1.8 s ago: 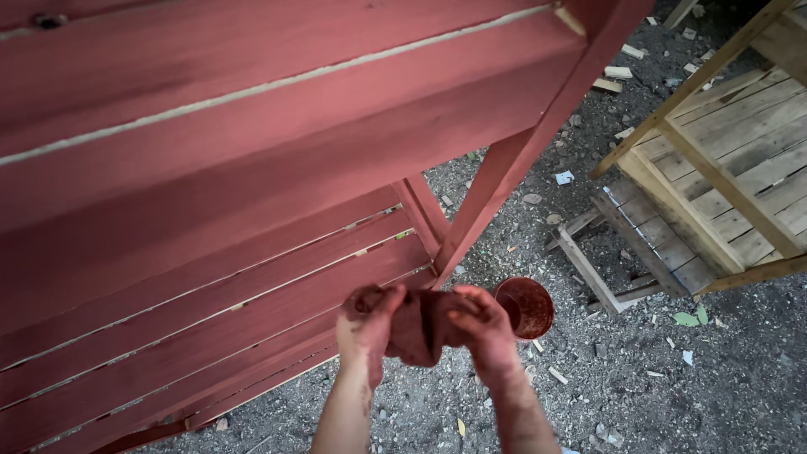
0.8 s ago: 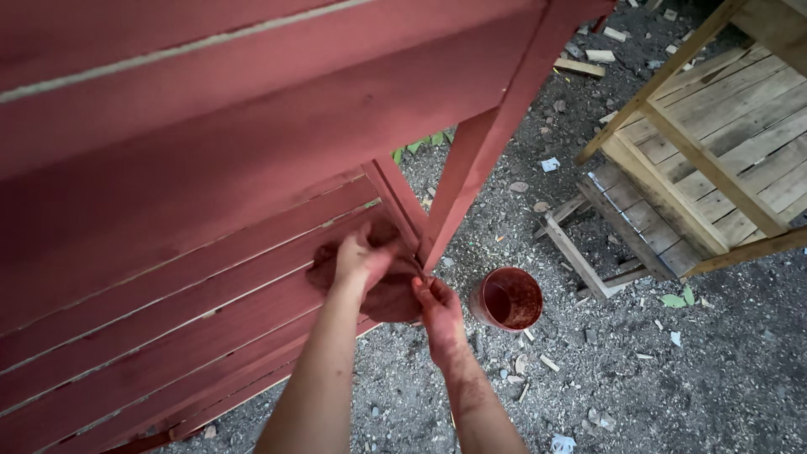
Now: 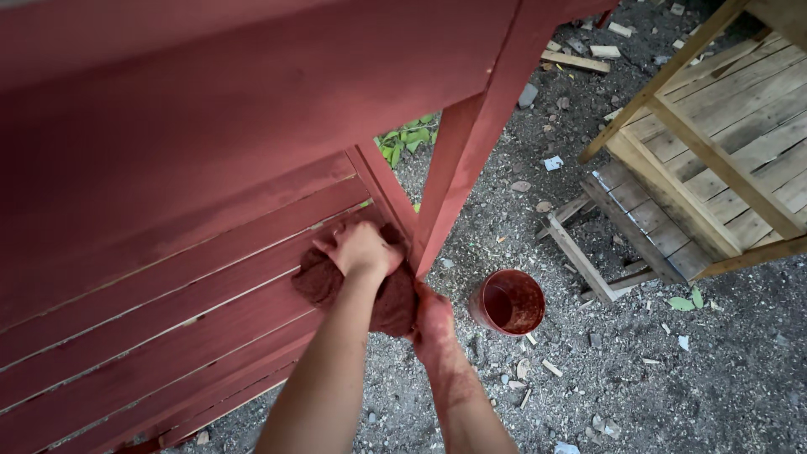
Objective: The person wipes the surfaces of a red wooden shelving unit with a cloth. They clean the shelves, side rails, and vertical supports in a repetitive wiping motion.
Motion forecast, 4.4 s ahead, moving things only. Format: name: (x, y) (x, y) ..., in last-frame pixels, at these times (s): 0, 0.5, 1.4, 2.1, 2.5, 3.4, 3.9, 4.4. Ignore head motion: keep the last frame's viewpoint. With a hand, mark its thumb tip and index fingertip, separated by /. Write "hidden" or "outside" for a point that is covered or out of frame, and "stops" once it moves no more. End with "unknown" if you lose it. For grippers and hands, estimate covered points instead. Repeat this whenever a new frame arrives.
dark red cloth: (376, 290) (377, 288) (382, 294) (356, 299) (349, 340) (309, 357) (326, 352) (320, 349)
left hand: (396, 249)/(375, 234) (398, 248)/(361, 214) (390, 263)/(373, 235) (348, 301)/(334, 279) (323, 321)/(302, 304) (318, 364)/(296, 349) (304, 337)/(314, 327) (297, 318)/(296, 321)
right hand: (420, 279)/(404, 282) (423, 288)/(408, 284) (432, 308)/(424, 316) (408, 310)/(399, 304) (392, 363)/(373, 334) (360, 343)/(355, 334) (351, 332)/(327, 324) (327, 331)/(294, 337)

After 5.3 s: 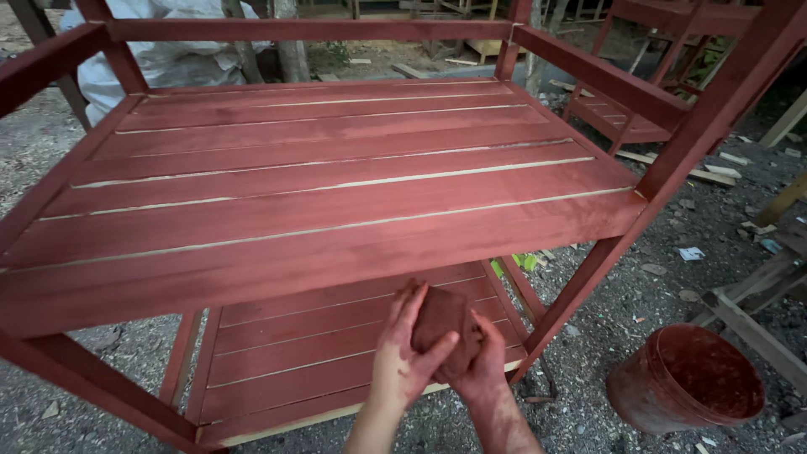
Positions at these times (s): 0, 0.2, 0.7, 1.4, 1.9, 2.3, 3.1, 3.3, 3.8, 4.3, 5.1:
dark red cloth: (444, 325) (441, 328) (441, 306) (422, 182) (395, 120) (407, 119) (381, 333) (382, 346) (403, 330) (444, 344) (488, 316)
left hand: (455, 338)/(419, 284) (459, 330)/(430, 288) (391, 299)/(370, 271) (361, 166)/(347, 112) (322, 142)/(329, 85) (326, 212)/(310, 160) (317, 389)/(336, 326) (309, 381)/(335, 328) (306, 373)/(328, 313) (301, 383)/(321, 315) (299, 380)/(314, 316)
right hand: (473, 311)/(442, 303) (470, 311)/(428, 308) (462, 280)/(447, 269) (409, 161)/(446, 148) (376, 151)/(397, 83) (388, 122)/(410, 75) (374, 332)/(393, 318) (375, 353)/(396, 330) (388, 341)/(419, 316) (437, 344)/(452, 326) (499, 309)/(504, 312)

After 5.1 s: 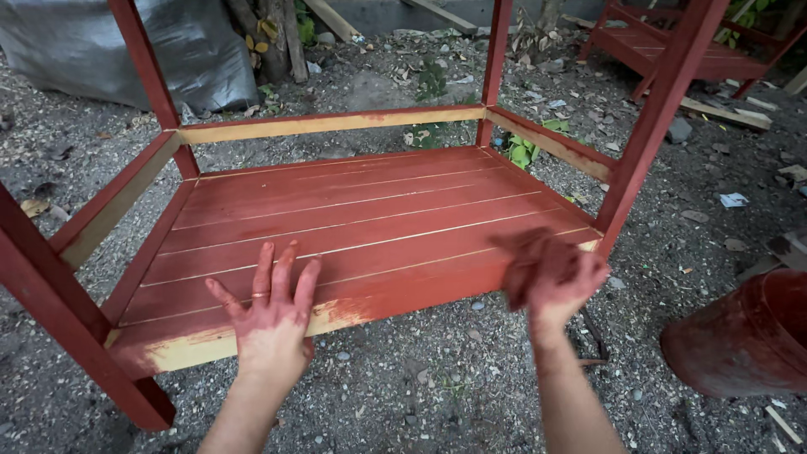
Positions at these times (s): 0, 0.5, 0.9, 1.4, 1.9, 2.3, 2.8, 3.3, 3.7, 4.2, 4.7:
dark red cloth: (536, 262) (464, 282) (512, 263) (532, 283) (554, 281) (529, 266) (361, 295) (376, 309) (192, 350) (425, 303) (348, 331)
left hand: (294, 344)/(312, 261) (283, 349)/(296, 261) (463, 304)/(476, 223) (454, 305)/(473, 224) (458, 304)/(474, 225) (466, 308)/(484, 227) (257, 344)/(210, 309) (131, 346)/(107, 343) (135, 343)/(113, 338) (143, 342)/(124, 339) (142, 342)/(120, 337)
right hand: (551, 253)/(558, 257) (464, 290)/(476, 269) (525, 267)/(538, 251) (533, 272)/(546, 264) (573, 266)/(573, 259) (535, 263)/(546, 261) (349, 314)/(368, 295) (366, 322)/(371, 303) (189, 372)/(168, 363) (417, 319)/(397, 306) (354, 352)/(346, 361)

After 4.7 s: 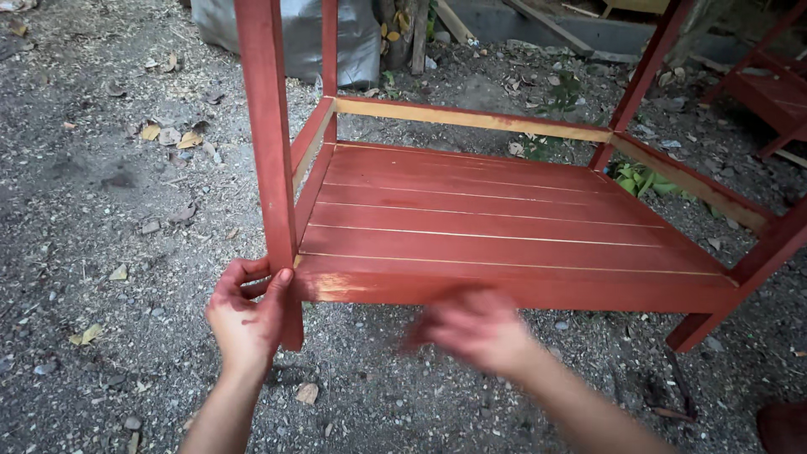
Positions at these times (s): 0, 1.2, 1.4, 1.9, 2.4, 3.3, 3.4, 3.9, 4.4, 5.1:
dark red cloth: (448, 313) (360, 292) (328, 280) (313, 283) (337, 285) (360, 270) (364, 273) (361, 267) (348, 297) (521, 190)
left hand: (286, 272)/(269, 264) (285, 278)/(277, 271) (289, 305)/(268, 279) (308, 317)/(294, 299) (311, 324)/(300, 300) (303, 250)/(292, 236) (303, 251)/(293, 238) (303, 258)/(295, 244) (301, 250)/(291, 238) (284, 249)/(264, 244)
right hand: (448, 334)/(443, 339) (407, 255)/(402, 251) (320, 318)/(302, 303) (303, 314)/(286, 301) (332, 319)/(318, 301) (331, 255)/(329, 235) (338, 261)/(336, 244) (332, 223)/(348, 203) (334, 296)/(327, 278) (529, 208)/(532, 167)

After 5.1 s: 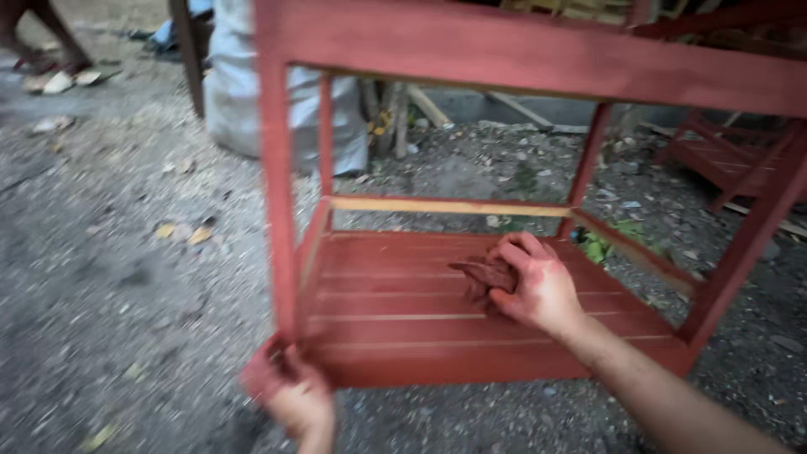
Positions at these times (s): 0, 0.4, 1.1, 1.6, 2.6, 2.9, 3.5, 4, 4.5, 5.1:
dark red cloth: (488, 277) (560, 279) (633, 235) (619, 204) (657, 290) (637, 290) (643, 283) (619, 280) (596, 274) (582, 248)
left hand: (289, 341)/(272, 337) (553, 326)/(525, 291) (643, 217)/(619, 180) (627, 194)/(571, 185) (678, 299)/(646, 284) (643, 295)/(631, 267) (647, 288)/(641, 269) (622, 283)/(614, 268) (604, 271)/(596, 255) (588, 233)/(579, 223)
right hand: (496, 292)/(494, 258) (557, 274)/(560, 248) (704, 137)/(718, 100) (737, 173)/(772, 135) (694, 331)/(669, 333) (690, 325)/(670, 331) (686, 326)/(663, 328) (698, 319)/(680, 312) (700, 300)/(713, 288) (631, 294)/(636, 273)

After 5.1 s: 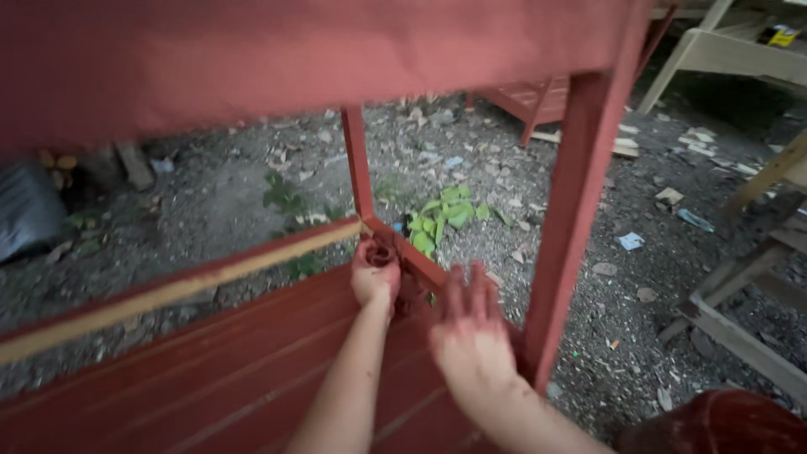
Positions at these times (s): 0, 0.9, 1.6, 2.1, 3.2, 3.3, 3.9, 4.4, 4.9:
dark red cloth: (391, 267) (422, 308) (422, 294) (391, 266) (366, 244) (366, 254) (364, 245) (333, 222) (330, 226)
left hand: (392, 245)/(378, 235) (438, 315)/(434, 284) (433, 274)/(413, 265) (392, 250)/(370, 239) (364, 211)/(358, 206) (370, 223)/(361, 220) (364, 225)/(356, 219) (356, 232)/(358, 225) (356, 233)/(360, 225)
right hand: (452, 328)/(452, 294) (460, 297)/(468, 262) (490, 349)/(475, 292) (440, 309)/(445, 290) (412, 275)/(420, 262) (411, 277)/(418, 267) (412, 278)/(422, 261) (413, 267)/(420, 260) (415, 276)/(424, 259)

